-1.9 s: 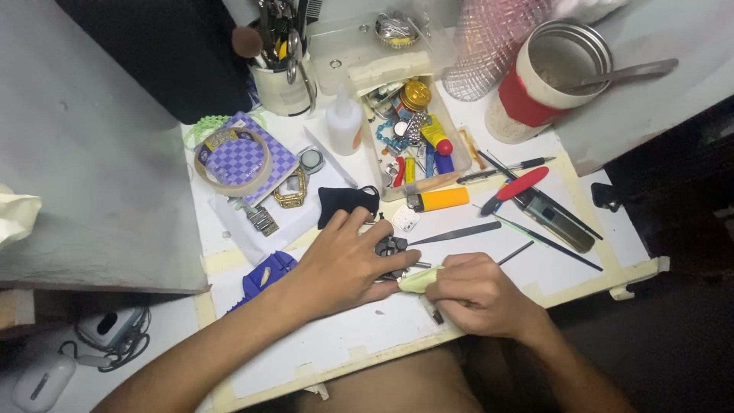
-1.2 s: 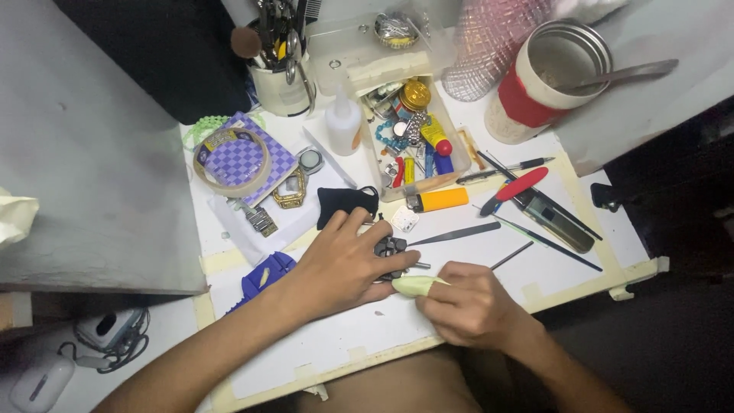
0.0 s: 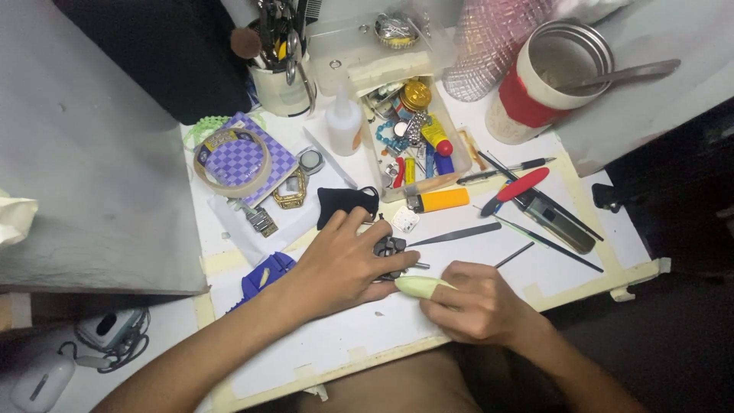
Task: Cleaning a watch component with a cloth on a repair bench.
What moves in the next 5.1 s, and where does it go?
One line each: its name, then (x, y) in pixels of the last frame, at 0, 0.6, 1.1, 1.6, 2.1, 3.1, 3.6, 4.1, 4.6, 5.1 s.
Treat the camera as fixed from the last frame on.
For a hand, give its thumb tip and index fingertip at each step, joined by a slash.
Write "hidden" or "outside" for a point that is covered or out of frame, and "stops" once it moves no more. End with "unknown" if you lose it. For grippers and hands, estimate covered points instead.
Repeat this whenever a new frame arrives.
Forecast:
right hand: (422, 308)/(429, 304) (424, 305)/(428, 304) (430, 301)/(432, 301) (427, 298)/(429, 302) (432, 296)/(430, 301) (430, 298)/(428, 300) (432, 296)/(434, 303) (429, 296)/(430, 302) stops

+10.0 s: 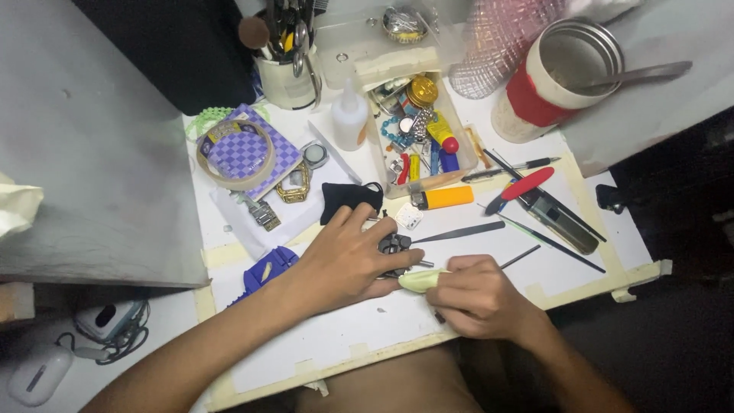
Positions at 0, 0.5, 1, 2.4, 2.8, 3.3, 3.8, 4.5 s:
pale yellow cloth: (421, 280) (419, 281) (417, 281) (442, 258) (484, 268) (490, 254) (424, 278) (420, 264)
left hand: (407, 281)/(416, 256) (400, 279)/(417, 254) (401, 277)/(415, 253) (400, 274)/(411, 249) (401, 276)/(407, 250) (411, 285)/(408, 250) (408, 281)/(411, 242) (412, 269)/(400, 230)
right hand: (433, 291)/(431, 301) (429, 292)/(430, 300) (430, 290)/(431, 300) (440, 273)/(446, 289) (489, 261)/(491, 268) (486, 241)/(505, 234) (432, 301)/(420, 293) (416, 285)/(417, 281)

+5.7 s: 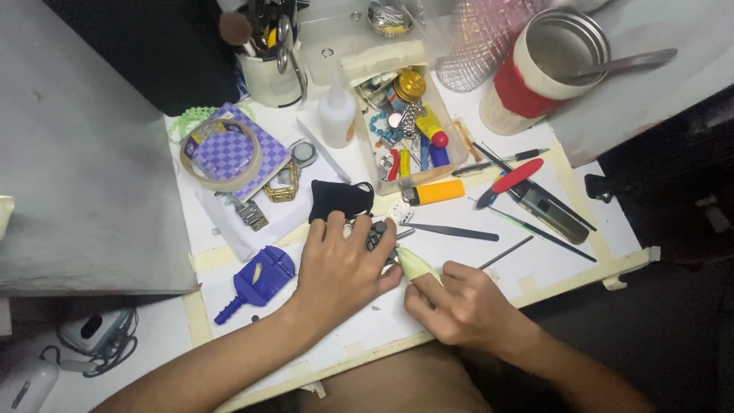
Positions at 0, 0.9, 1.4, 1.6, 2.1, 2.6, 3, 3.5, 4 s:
pale yellow cloth: (416, 266) (413, 265) (409, 260) (411, 266) (409, 259) (409, 267) (411, 263) (411, 262) (407, 255)
left hand: (398, 257)/(389, 222) (396, 256)/(384, 221) (391, 254)/(382, 220) (395, 255)/(381, 220) (391, 254)/(381, 219) stops
right hand: (411, 284)/(420, 292) (413, 282)/(415, 295) (410, 272)/(413, 288) (412, 283)/(418, 294) (406, 272)/(412, 285) (407, 285)/(411, 291) (415, 282)/(418, 288) (414, 284)/(418, 290) (410, 268)/(413, 286)

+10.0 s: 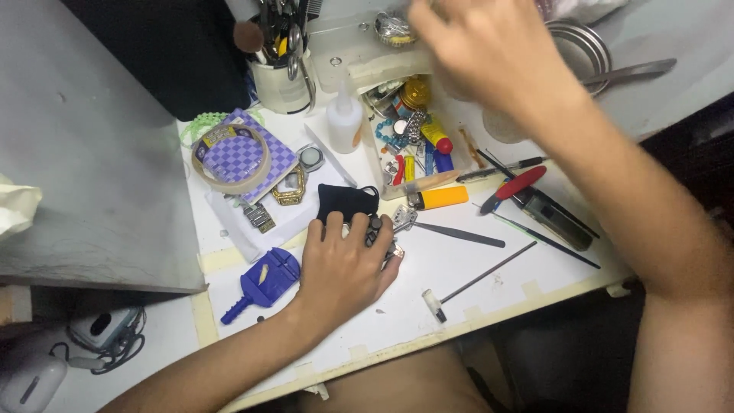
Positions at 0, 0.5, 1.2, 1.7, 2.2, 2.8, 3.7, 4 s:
pale yellow cloth: hidden (420, 248) (419, 259) (424, 256) (417, 259) (417, 267) (403, 274) (404, 274)
dark metal watch holder with watch component: (376, 232) (379, 232) (380, 234) (381, 233) (382, 235) (385, 245) stops
left hand: (400, 250)/(383, 219) (403, 255)/(395, 226) (403, 256)/(394, 226) (403, 254)/(395, 226) (399, 259)/(398, 231) (401, 278)/(401, 252) stops
right hand: (457, 22)/(428, 26) (418, 270)/(406, 273) (415, 276)/(407, 279) (422, 277)/(407, 277) (431, 272)/(407, 272) (435, 277)/(412, 281) (428, 281)/(402, 284) (430, 279)/(402, 284)

